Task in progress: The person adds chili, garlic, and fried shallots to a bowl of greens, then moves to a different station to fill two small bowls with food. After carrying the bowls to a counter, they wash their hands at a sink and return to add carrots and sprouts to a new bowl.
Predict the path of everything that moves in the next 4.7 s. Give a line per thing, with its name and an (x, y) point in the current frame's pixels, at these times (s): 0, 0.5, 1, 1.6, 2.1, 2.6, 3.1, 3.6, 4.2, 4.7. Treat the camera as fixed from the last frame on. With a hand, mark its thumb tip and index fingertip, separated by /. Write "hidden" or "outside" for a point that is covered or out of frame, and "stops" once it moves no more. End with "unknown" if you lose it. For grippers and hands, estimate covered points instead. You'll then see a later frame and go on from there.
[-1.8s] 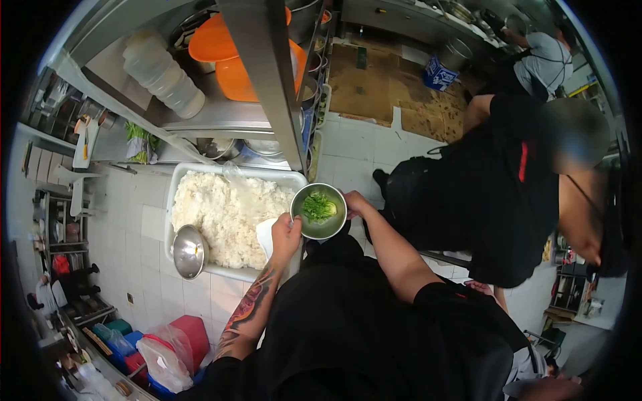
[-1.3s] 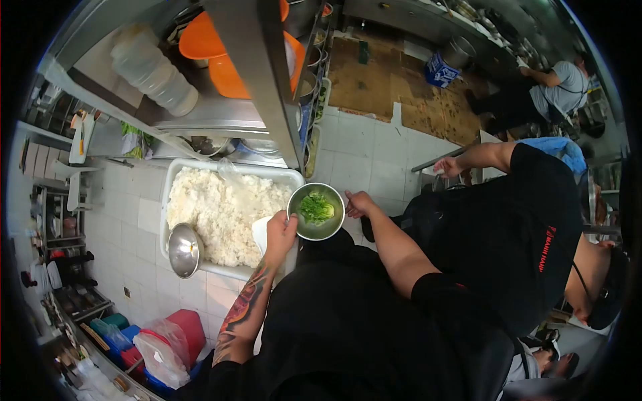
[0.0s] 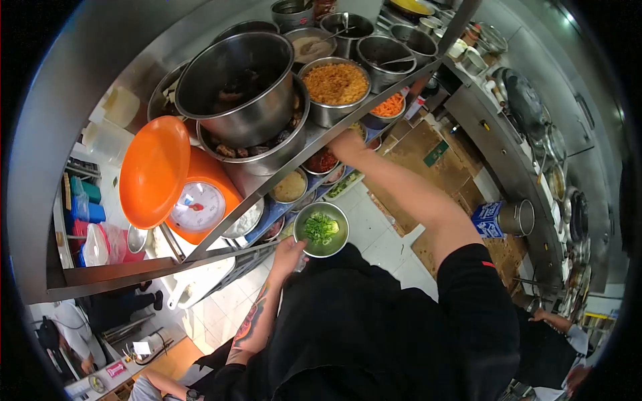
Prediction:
steel bowl with chopped greens and toppings: (321, 230) (319, 215) (331, 205) (330, 199) (339, 191) (314, 229) (298, 232) (298, 225) (288, 204) (292, 185)
small metal spoon: hidden hidden (329, 155) (334, 159) (358, 164) (325, 176) (296, 188) hidden hidden (303, 167)
left hand: (305, 239)/(310, 241) (305, 227)/(309, 230) (320, 218)/(325, 224) (317, 211)/(321, 219) (316, 200)/(316, 206) (293, 234)/(294, 239) (277, 242)/(278, 246) (277, 239)/(280, 244) (274, 219)/(281, 224) (272, 197)/(279, 205)
right hand: (333, 142)/(333, 139) (323, 159)/(323, 160) (336, 151)/(336, 155) (345, 154)/(343, 161) (369, 161)/(364, 156) (297, 182)/(296, 183) (306, 183)/(305, 183) (294, 149)/(295, 141) (301, 123)/(295, 125) (318, 155)/(312, 155)

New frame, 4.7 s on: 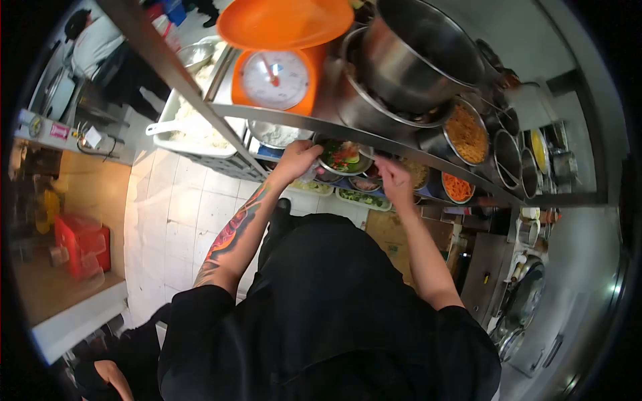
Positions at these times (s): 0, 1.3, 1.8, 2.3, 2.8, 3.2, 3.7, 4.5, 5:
steel bowl with chopped greens and toppings: (344, 155) (382, 208) (391, 208) (408, 205) (406, 202) (410, 200) (414, 198) (418, 198) (407, 203)
metal seasoning spoon: hidden hidden (490, 93) (498, 170) (461, 196) (472, 121) (488, 162) (489, 158) (488, 130)
left hand: (322, 146)/(317, 157) (366, 189)/(364, 196) (382, 185)/(371, 196) (401, 171)/(379, 186) (395, 168)/(378, 183) unknown
right hand: (385, 160)/(381, 155) (507, 98)/(503, 84) (502, 101)/(500, 95) (522, 191)/(521, 180) (481, 215)/(485, 204) (490, 137)/(484, 130) (513, 177)/(511, 169) (512, 174)/(510, 167) (503, 150)/(500, 136)

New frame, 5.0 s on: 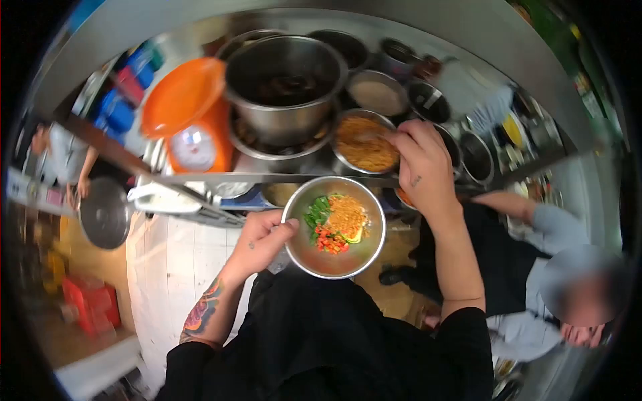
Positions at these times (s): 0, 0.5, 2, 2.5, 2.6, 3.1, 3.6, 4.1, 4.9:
steel bowl with chopped greens and toppings: (333, 228) (185, 269) outside outside stops
left hand: (292, 221)/(299, 230) (168, 296)/(174, 291) outside outside outside outside outside outside outside
right hand: (408, 148)/(397, 135) (301, 263)/(291, 261) (114, 340)/(116, 339) (138, 389)/(140, 389) outside outside outside outside outside

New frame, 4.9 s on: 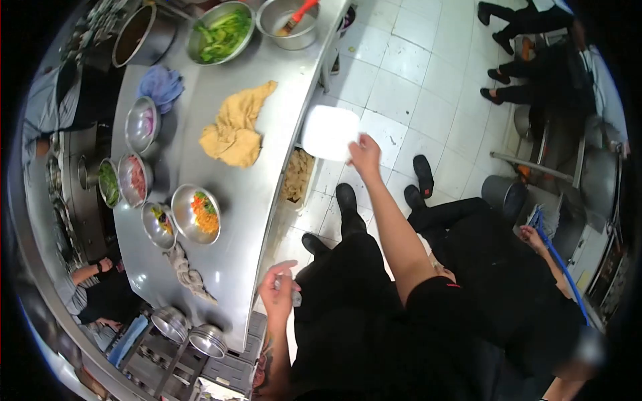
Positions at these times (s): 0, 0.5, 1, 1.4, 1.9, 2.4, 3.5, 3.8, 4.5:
steel bowl with chopped greens and toppings: (196, 215) (197, 213) (207, 297) (204, 262) (205, 250) stops
grey cleaning cloth: (188, 274) (188, 274) (188, 274) (188, 274) (188, 274) (188, 274) (188, 274) (188, 274) (204, 293)
white square plate: (330, 133) (291, 194) (213, 241) stops
white square plate: (330, 131) (282, 203) (203, 252) (181, 185) (193, 170) stops
steel bowl with mixed sliced vegetables: (159, 225) (159, 225) (159, 225) (159, 225) (157, 231) (178, 168) stops
empty steel bowl: hidden hidden hidden hidden hidden hidden (339, 160) (274, 281) (249, 330)
left hand: (289, 267)/(291, 263) (196, 233)/(203, 232) (212, 310)/(212, 305) (200, 283)/(203, 280) (160, 249)/(165, 247) (165, 192)/(172, 195) (219, 311)/(223, 306) (247, 340)/(245, 331) (246, 350)/(253, 348)
right hand: (353, 140)/(352, 136) (312, 200)/(312, 185) (212, 236)/(212, 231) (193, 170)/(192, 162) (238, 201)/(238, 191) (313, 181)/(314, 182) (361, 177)/(362, 176) (294, 298)/(295, 294) (204, 299)/(194, 295)

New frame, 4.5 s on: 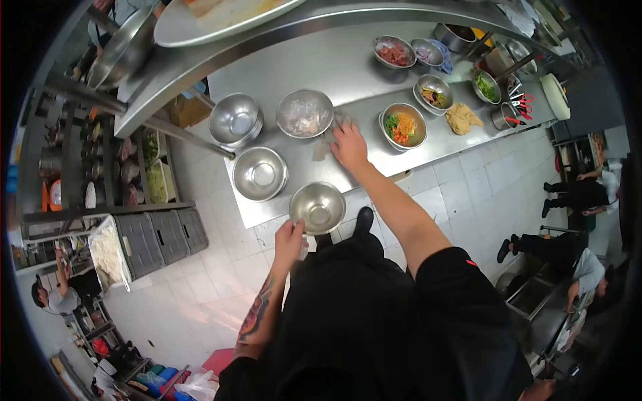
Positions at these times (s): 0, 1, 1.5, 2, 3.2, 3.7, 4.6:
grey cleaning cloth: (329, 142) (339, 176) (339, 163) stops
empty steel bowl: (317, 209) (254, 174) (260, 172) stops
steel bowl with white residue: (305, 113) (305, 113) (305, 114) (447, 195) hidden hidden hidden
left hand: (302, 219)/(303, 226) (250, 204)/(259, 219) (297, 243)/(298, 257) (346, 209)/(340, 222) (396, 202)/(386, 212) (339, 215)/(331, 211) (226, 244)/(223, 236)
right hand: (334, 142)/(335, 131) (346, 176)/(347, 159) (329, 111)/(331, 111) (455, 215)/(454, 217) (467, 237)/(464, 236) (402, 287)/(401, 286) (339, 343)/(339, 343)

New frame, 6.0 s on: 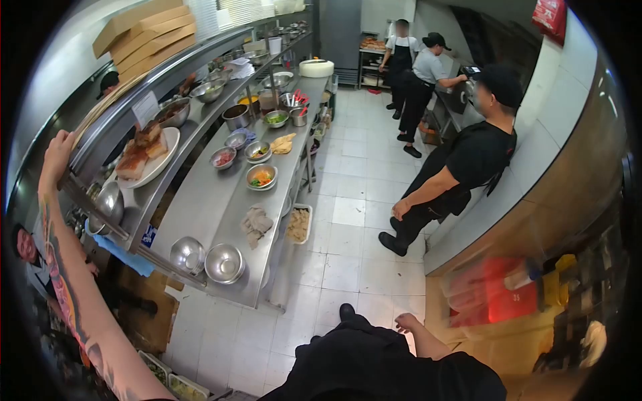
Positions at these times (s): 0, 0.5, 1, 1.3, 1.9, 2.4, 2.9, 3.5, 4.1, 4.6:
empty steel bowl: hidden hidden hidden (186, 213) (186, 213) (186, 213) (189, 202) (224, 214) (267, 224) (344, 236)
left hand: (70, 131)/(67, 136) (63, 136)/(66, 129) (145, 271)/(146, 263) (270, 368)/(271, 372) (271, 370)/(278, 374) (284, 395)/(291, 399) (266, 335)/(275, 337) (220, 227)/(211, 230) (250, 234)/(248, 236) (272, 250)/(271, 250)
right hand: (395, 318)/(395, 320) (394, 320)/(394, 320) (384, 309)/(385, 311) (375, 293)/(376, 295) (357, 293)/(361, 293) (250, 226)/(244, 215) (193, 195)/(192, 190) (229, 224)/(221, 222) (280, 219)/(280, 215) (356, 237)/(356, 239)

